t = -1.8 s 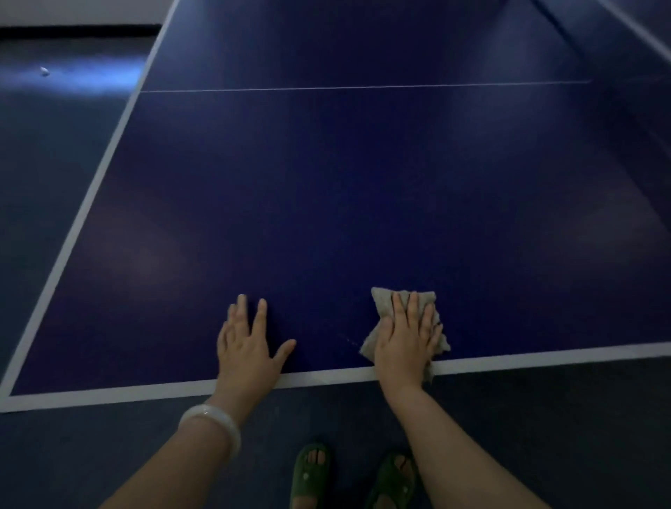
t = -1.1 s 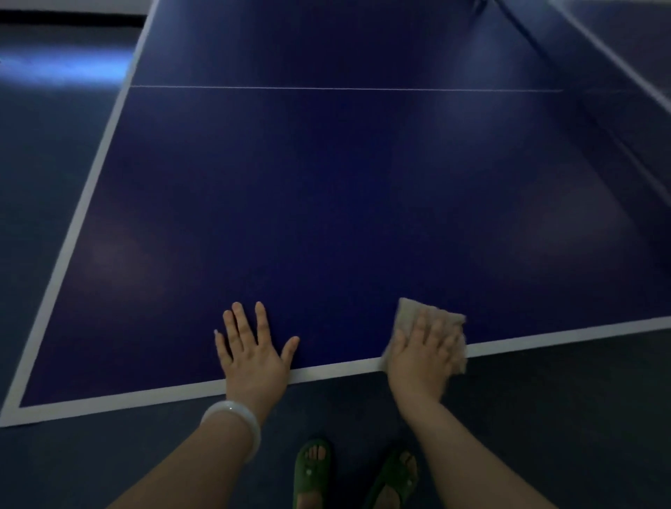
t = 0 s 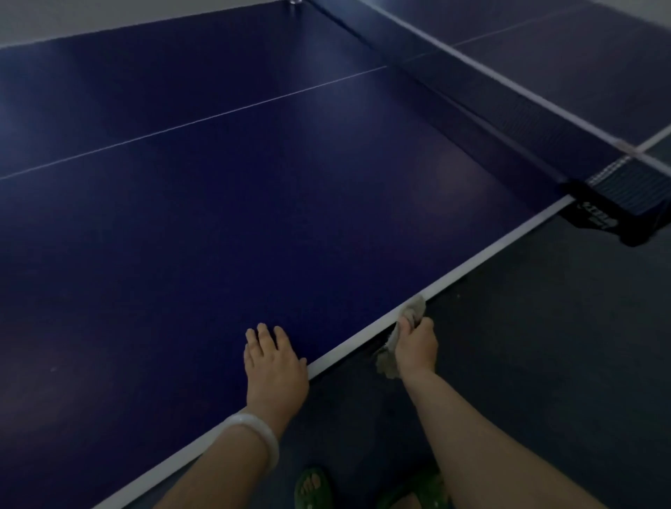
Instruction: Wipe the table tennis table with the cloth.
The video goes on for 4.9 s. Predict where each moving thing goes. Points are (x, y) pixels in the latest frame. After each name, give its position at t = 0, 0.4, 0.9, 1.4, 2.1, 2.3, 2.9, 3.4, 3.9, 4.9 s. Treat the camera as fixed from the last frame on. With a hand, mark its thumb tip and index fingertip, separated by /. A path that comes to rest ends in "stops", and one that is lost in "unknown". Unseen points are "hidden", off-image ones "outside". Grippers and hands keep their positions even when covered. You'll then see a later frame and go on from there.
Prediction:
gray cloth: (402, 336) (492, 347) outside outside outside outside (621, 131) (597, 152) (599, 167) (512, 133)
left hand: (303, 353)/(275, 322) (411, 336)/(396, 313) (660, 322)/(636, 309) outside outside outside (615, 164)/(593, 163) (599, 154)/(579, 154) (601, 156)/(577, 161) (517, 126)/(498, 120)
right hand: (407, 314)/(408, 322) (493, 327)/(498, 337) outside outside outside outside (618, 125)/(614, 126) (580, 132)/(570, 136) (555, 118)/(537, 112) (555, 120)/(536, 114)

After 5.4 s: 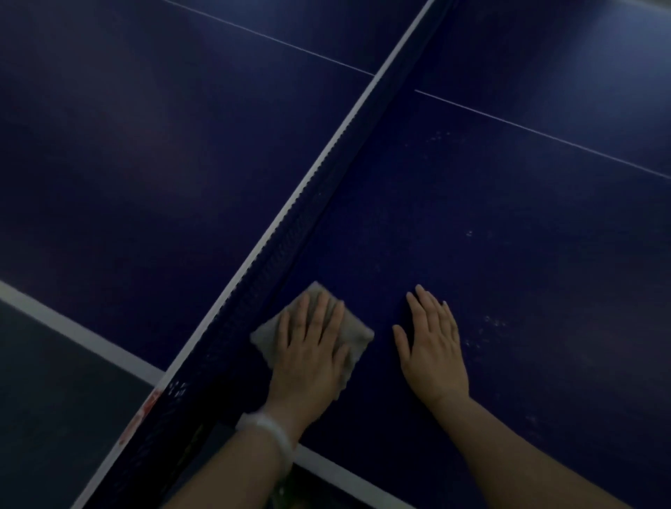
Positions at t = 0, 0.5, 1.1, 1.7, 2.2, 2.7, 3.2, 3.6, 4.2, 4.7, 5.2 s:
gray cloth: (312, 338) (308, 378) (359, 299) (392, 233) (376, 240) (346, 281) (356, 237) (359, 212) (402, 221) (447, 252) (476, 230)
left hand: (340, 345)/(330, 304) (338, 383)/(325, 338) (389, 301)/(377, 261) (418, 238)/(410, 203) (404, 247)/(395, 212) (374, 291)/(364, 255) (384, 242)/(375, 208) (381, 214)/(371, 184) (424, 233)/(428, 203) (475, 270)/(477, 234) (501, 248)/(512, 218)
right hand: (399, 325)/(414, 293) (402, 323)/(414, 292) (407, 309)/(417, 277) (474, 252)/(497, 246) (470, 251)/(495, 247) (470, 251)/(496, 246) (470, 250)/(497, 245) (469, 252)/(496, 248) (469, 250)/(495, 245) (540, 237)/(556, 232) (538, 238)/(556, 232)

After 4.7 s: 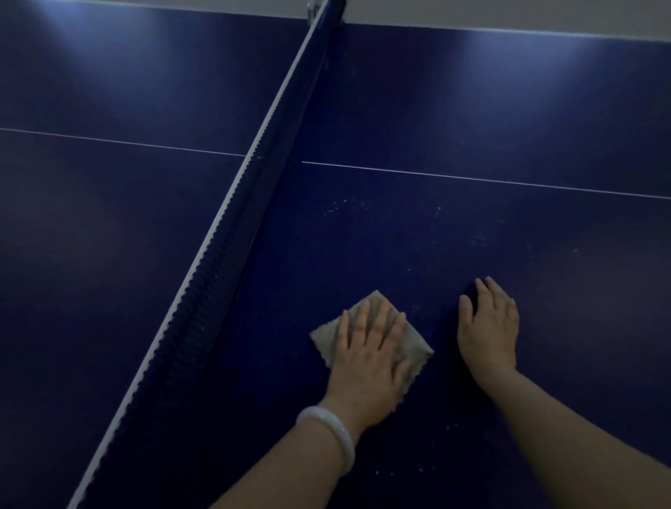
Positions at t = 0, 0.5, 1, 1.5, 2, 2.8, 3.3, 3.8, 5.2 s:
gray cloth: (372, 346) (398, 307) (401, 304) (308, 297) (282, 244) (378, 214) (399, 220) (441, 230) (349, 317)
left hand: (408, 362)/(399, 315) (430, 323)/(431, 283) (432, 318)/(430, 280) (341, 296)/(327, 261) (304, 239)/(289, 211) (395, 222)/(404, 198) (418, 231)/(427, 207) (462, 238)/(468, 213) (280, 333)/(264, 299)
right hand: (466, 298)/(482, 283) (465, 298)/(481, 282) (471, 296)/(484, 278) (447, 297)/(470, 277) (383, 268)/(402, 250) (389, 265)/(408, 248) (386, 267)/(406, 249) (385, 274)/(410, 244) (320, 318)/(315, 289)

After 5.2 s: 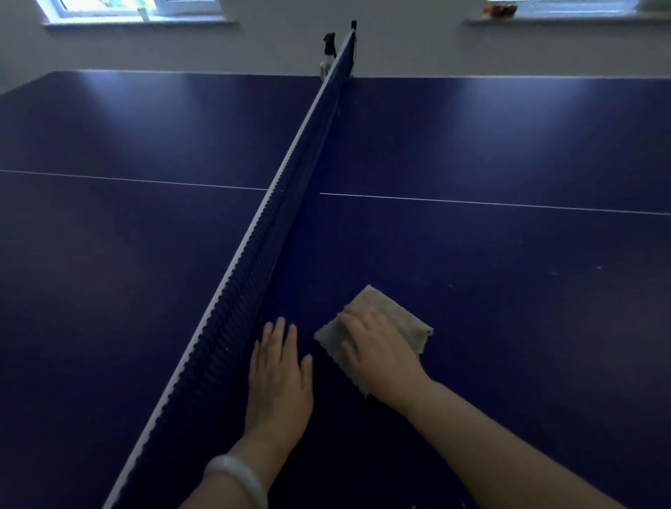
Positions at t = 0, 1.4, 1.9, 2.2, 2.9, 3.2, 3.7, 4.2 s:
gray cloth: (373, 336) (457, 298) (477, 380) (393, 461) outside outside outside outside
left hand: (305, 351)/(288, 318) (311, 379)/(288, 340) (308, 379)/(285, 343) (306, 379)/(287, 344) (332, 495)/(309, 434) stops
right hand: (344, 336)/(338, 308) (420, 290)/(437, 266) (435, 358)/(463, 331) (347, 473)/(356, 415) (519, 495)/(535, 442) outside/(436, 473) outside/(458, 487) outside

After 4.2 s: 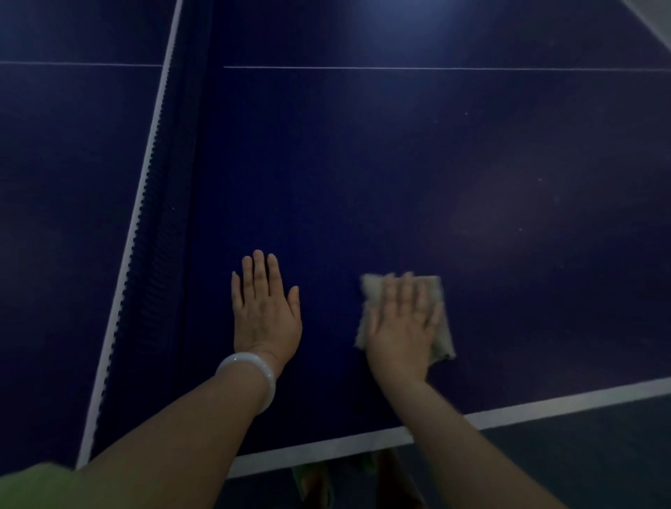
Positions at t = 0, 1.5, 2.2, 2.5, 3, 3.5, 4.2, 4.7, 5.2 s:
gray cloth: (405, 317) (510, 380) (627, 360) (486, 331) (471, 297) (531, 253) (503, 266) (587, 339) (573, 345)
left hand: (291, 287)/(264, 256) (404, 303)/(371, 273) (408, 305)/(371, 277) (407, 304)/(373, 276) (409, 303)/(373, 275) (406, 304)/(371, 277) (405, 303)/(371, 275) (405, 305)/(370, 277) (487, 305)/(483, 270)
right hand: (377, 307)/(397, 276) (483, 398)/(470, 356) (603, 342)/(621, 317) (463, 344)/(449, 306) (444, 300)/(447, 264) (509, 238)/(529, 221) (482, 254)/(497, 230) (562, 323)/(582, 298) (542, 337)/(555, 306)

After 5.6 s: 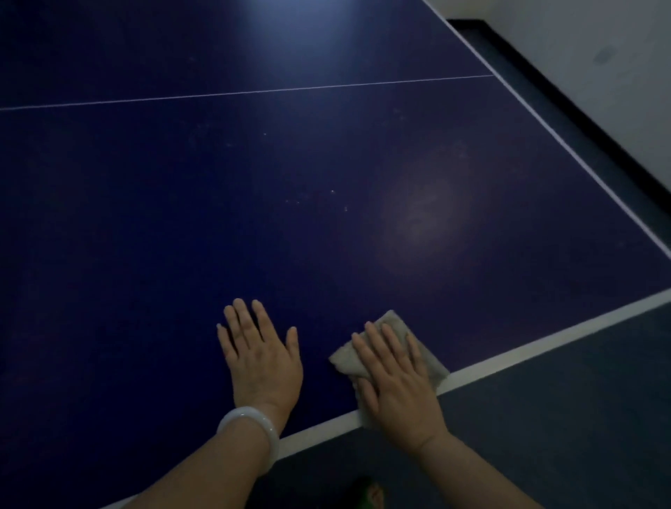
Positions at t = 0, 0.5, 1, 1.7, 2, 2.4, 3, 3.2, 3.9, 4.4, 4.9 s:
gray cloth: (388, 365) (375, 336) (365, 317) (389, 251) (367, 255) (376, 205) (401, 308) (490, 341) (490, 335) (522, 321) (483, 300)
left hand: (288, 327)/(247, 302) (288, 329)/(250, 301) (288, 328)/(251, 305) (287, 327)/(251, 306) (287, 328)/(252, 307) (287, 329)/(252, 310) (289, 328)/(251, 303) (288, 329)/(250, 305) (316, 324)/(299, 290) (414, 297)/(371, 278) (419, 297)/(373, 275)
right hand: (359, 380)/(358, 337) (352, 354)/(343, 315) (345, 331)/(335, 296) (370, 257)/(368, 228) (342, 251)/(353, 223) (354, 202)/(359, 182) (379, 317)/(375, 284) (470, 328)/(490, 304) (467, 333)/(469, 299) (499, 329)/(490, 296) (465, 313)/(451, 282)

